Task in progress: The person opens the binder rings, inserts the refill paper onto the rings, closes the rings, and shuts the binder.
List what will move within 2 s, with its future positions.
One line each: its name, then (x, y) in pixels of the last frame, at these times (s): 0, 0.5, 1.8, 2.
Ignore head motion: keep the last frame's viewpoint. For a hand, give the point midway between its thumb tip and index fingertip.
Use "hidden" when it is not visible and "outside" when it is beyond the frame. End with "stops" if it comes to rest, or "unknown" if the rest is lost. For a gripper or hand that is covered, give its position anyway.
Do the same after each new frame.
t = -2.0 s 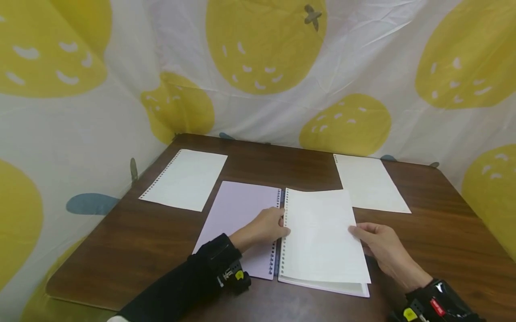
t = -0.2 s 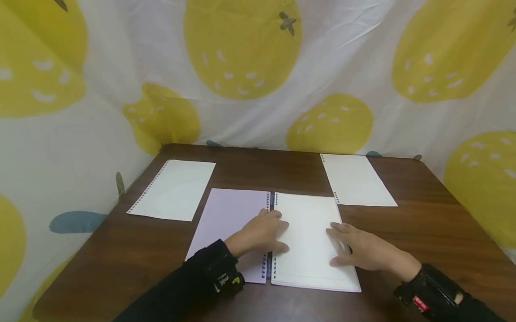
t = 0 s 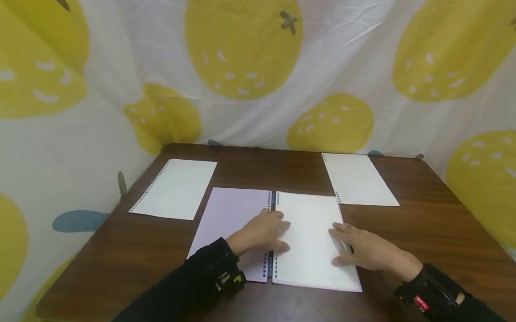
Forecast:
left hand: (284, 230) (283, 228) (287, 225) (295, 215)
right hand: (321, 239) (322, 241) (326, 231) (339, 206)

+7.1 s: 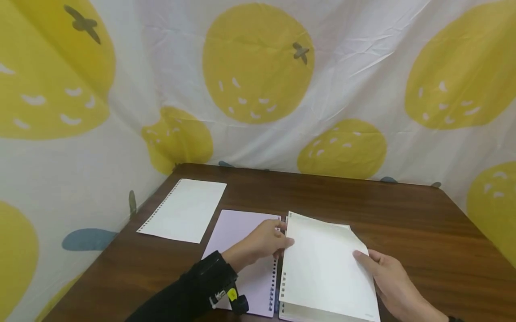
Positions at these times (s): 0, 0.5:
left hand: (285, 229) (284, 248)

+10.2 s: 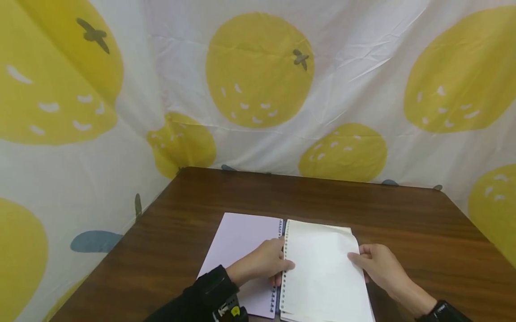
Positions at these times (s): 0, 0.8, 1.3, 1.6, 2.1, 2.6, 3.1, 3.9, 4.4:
left hand: (286, 248) (284, 246) (284, 249) (285, 250) (286, 253) (287, 256) (287, 258) (288, 260) (296, 268)
right hand: (339, 251) (336, 247) (338, 250) (340, 252) (339, 252) (339, 253) (339, 252) (343, 249) (326, 276)

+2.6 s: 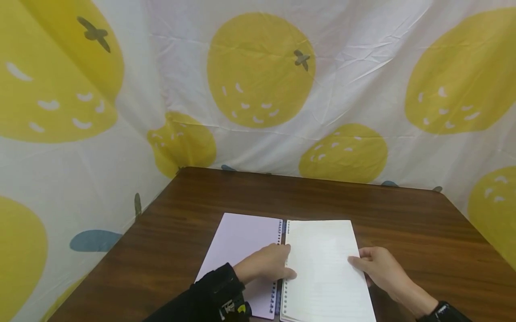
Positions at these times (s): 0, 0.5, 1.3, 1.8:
left hand: (287, 257) (286, 258) (288, 260) (295, 269)
right hand: (338, 254) (339, 253) (343, 250) (326, 277)

